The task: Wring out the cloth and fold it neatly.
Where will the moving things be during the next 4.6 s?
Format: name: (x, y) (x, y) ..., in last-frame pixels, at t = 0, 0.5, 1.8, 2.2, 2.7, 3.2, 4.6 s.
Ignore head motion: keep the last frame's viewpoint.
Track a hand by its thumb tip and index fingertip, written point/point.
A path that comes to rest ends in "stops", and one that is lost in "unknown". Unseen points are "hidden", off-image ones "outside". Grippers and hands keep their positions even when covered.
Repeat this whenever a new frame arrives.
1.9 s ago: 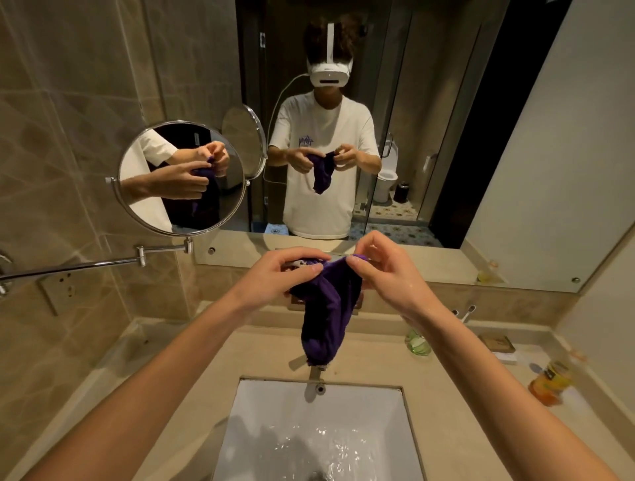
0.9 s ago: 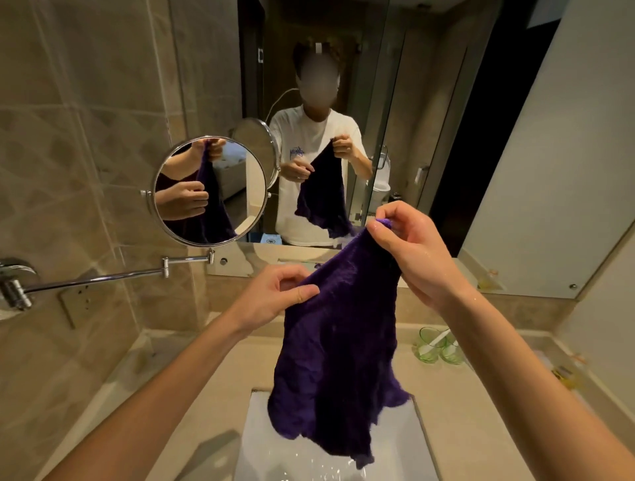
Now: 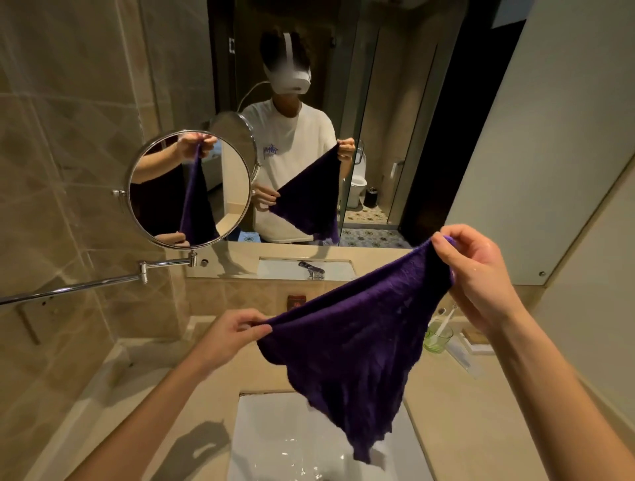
purple cloth: (362, 342) (404, 342) (522, 370) (544, 375) (554, 388) (521, 448) (500, 452)
left hand: (273, 327)/(279, 328) (315, 278)/(321, 281) (437, 326)/(432, 322) (456, 326)/(453, 323) (503, 418)/(503, 414) outside (458, 399)/(440, 384)
right hand: (433, 238)/(428, 242) (517, 268)/(501, 272) outside (633, 331)/(622, 334) (622, 390)/(633, 400) outside (498, 400)/(495, 387)

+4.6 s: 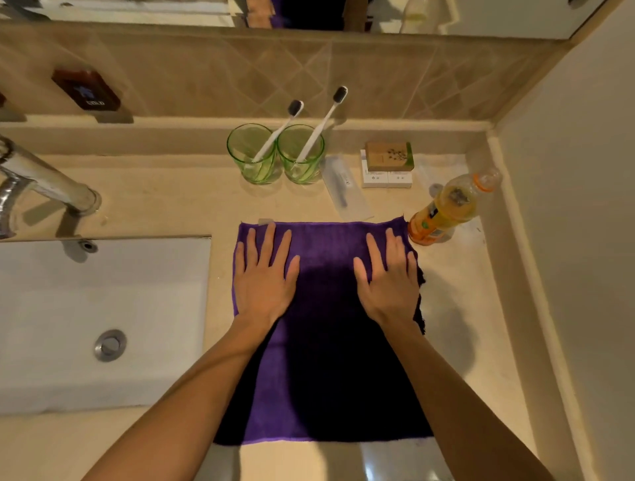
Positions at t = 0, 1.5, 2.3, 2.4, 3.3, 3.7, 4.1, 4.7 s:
purple cloth: (325, 327) (332, 322) (331, 326) (331, 326) (332, 356) (336, 391) (334, 375) (333, 371)
left hand: (293, 259)/(281, 233) (286, 331)/(285, 299) (256, 231)/(250, 228) (256, 232)/(248, 228) (223, 271)/(219, 270) (229, 400)/(224, 404) (234, 430)/(240, 424) (235, 439)/(238, 431)
right hand: (362, 261)/(375, 239) (376, 334)/(380, 301) (402, 230)/(394, 216) (404, 228)/(394, 215) (432, 260)/(429, 258) (434, 379)/(433, 379) (440, 431)/(422, 419) (435, 433)/(422, 425)

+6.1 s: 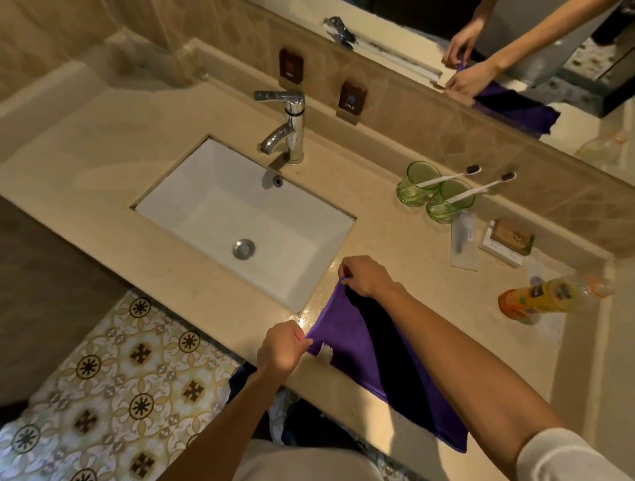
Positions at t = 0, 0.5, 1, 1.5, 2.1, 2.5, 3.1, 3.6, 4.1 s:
purple cloth: (382, 359) (358, 329) (396, 350) (390, 347) (403, 355) (394, 349) (393, 349) (358, 328) (369, 271)
left hand: (309, 338)/(302, 344) (280, 304)/(278, 307) (388, 376)/(383, 376) (417, 402)/(413, 400) (396, 348)/(393, 348) (387, 337)/(390, 312) (392, 341)/(394, 316) (348, 322)/(353, 298) (361, 265)/(365, 242)
right hand: (345, 281)/(344, 278) (332, 246)/(324, 241) (435, 316)/(426, 314) (449, 342)/(438, 334) (452, 351)/(445, 331) (405, 349)/(419, 330) (395, 350)/(413, 328) (360, 327)/(373, 306) (373, 268)/(383, 251)

